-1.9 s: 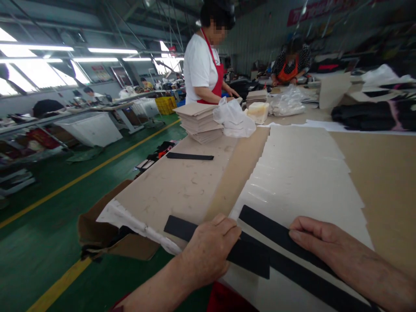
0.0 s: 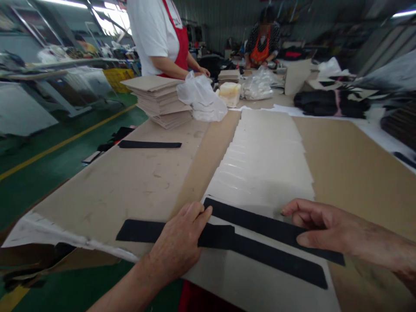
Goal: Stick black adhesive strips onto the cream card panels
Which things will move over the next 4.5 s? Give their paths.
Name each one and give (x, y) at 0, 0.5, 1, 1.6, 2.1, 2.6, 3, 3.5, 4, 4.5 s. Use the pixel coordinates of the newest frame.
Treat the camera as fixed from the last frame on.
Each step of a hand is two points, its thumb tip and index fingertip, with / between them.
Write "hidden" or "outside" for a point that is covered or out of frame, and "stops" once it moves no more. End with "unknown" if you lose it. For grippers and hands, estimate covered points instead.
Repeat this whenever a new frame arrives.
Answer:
bunch of black adhesive strips: (177, 234) (173, 233) (174, 231) (172, 231) (176, 232) (179, 239) (180, 236) (170, 236) (166, 236) (165, 236)
black adhesive strip: (270, 228) (257, 226) (256, 224) (251, 221) (253, 222) (252, 221) (252, 221) (252, 221) (252, 221) (259, 223)
cream card panel: (263, 260) (263, 260) (263, 260) (263, 260) (263, 260) (263, 260) (263, 260) (263, 260) (262, 267) (273, 276)
left hand: (192, 236)/(212, 211) (191, 232)/(212, 210) (193, 230)/(213, 209) (190, 232)/(210, 209) (192, 231)/(213, 207) (200, 237)/(235, 214) (195, 235)/(218, 207) (194, 231)/(210, 211) (195, 230)/(210, 213) (198, 230)/(210, 214)
right hand: (295, 238)/(284, 223) (314, 241)/(317, 244) (321, 239)/(323, 243) (314, 233)/(316, 239) (321, 243)/(304, 238) (307, 248)/(262, 222) (318, 257)/(274, 228) outside/(337, 291) outside/(345, 307) outside/(333, 303)

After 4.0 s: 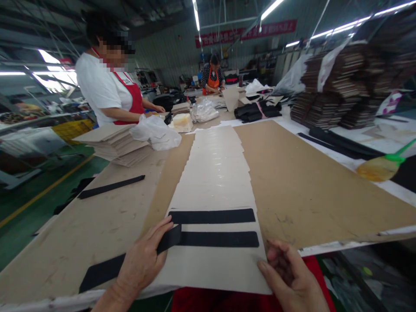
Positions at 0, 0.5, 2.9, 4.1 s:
bunch of black adhesive strips: (133, 258) (131, 258) (187, 279) (135, 277)
black adhesive strip: (212, 217) (212, 217) (299, 181) (299, 181)
cream card panel: (213, 246) (213, 246) (266, 189) (266, 189)
left hand: (162, 244)/(173, 224) (165, 243)/(173, 225) (205, 284)/(218, 279) (147, 285)/(166, 261)
right hand: (263, 258)/(268, 247) (259, 263)/(257, 247) (208, 262)/(203, 234) unknown

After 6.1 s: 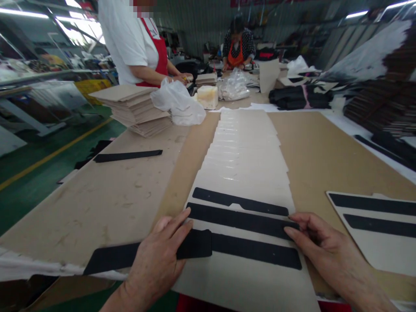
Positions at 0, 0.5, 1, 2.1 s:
left hand: (178, 244)/(193, 223) (180, 243)/(193, 223) (182, 241)/(194, 222) (187, 238)/(218, 212)
right hand: (288, 227)/(287, 221) (295, 235)/(297, 229) (292, 226)/(296, 222) (286, 238)/(244, 218)

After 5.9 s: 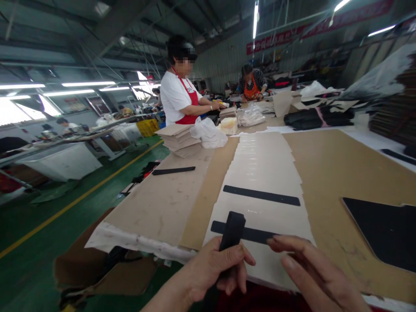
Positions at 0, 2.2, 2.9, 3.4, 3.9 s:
bunch of black adhesive strips: (226, 256) (196, 244) (201, 236) (200, 236) (194, 232)
black adhesive strip: hidden (295, 219) (256, 211) (260, 214) (260, 215)
left hand: (244, 244)/(252, 262) (207, 249)/(219, 240) (215, 238)/(221, 225) (216, 241)/(221, 216) (211, 235)/(222, 215)
right hand: (284, 261)/(273, 241) (272, 204)/(273, 203) (235, 207)/(234, 210) (238, 209)/(238, 209) (292, 215)/(298, 218)

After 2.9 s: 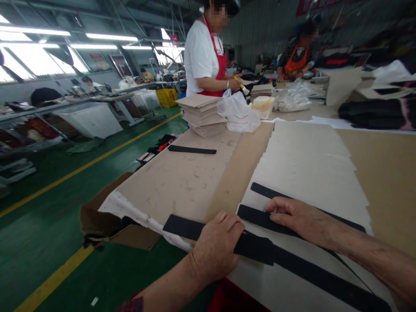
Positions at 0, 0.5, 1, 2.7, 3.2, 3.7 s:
bunch of black adhesive strips: (218, 238) (218, 237) (211, 232) hidden hidden hidden
black adhesive strip: (302, 232) (311, 234) (329, 226) (297, 224) (290, 226) (300, 222)
left hand: (236, 246)/(245, 231) (237, 250)/(246, 219) (231, 239)/(247, 218) unknown
right hand: (270, 216)/(267, 218) (275, 220)/(272, 219) (364, 256)/(366, 258) (368, 261)/(376, 266) (366, 259)/(378, 269) (365, 258)/(366, 263)

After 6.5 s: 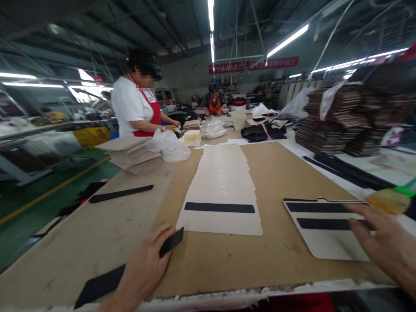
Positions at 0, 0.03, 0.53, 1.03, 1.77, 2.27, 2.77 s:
bunch of black adhesive strips: (133, 269) (136, 264) (137, 290) (188, 292) (208, 288) (207, 296) (151, 269)
cream card panel: (338, 228) (301, 236) stops
cream card panel: (220, 213) (220, 213) (223, 238) (215, 261) stops
black adhesive strip: hidden hidden hidden hidden (224, 262) (228, 242) (231, 226)
left hand: (168, 246)/(173, 230) (169, 243)/(174, 227) (162, 282)/(175, 249) (200, 266)/(218, 288) (220, 268)/outside (227, 283)/(240, 301) (168, 268)/(182, 245)
right hand: (350, 219)/(339, 208) (331, 222)/(321, 210) (272, 285)/(263, 258) unknown

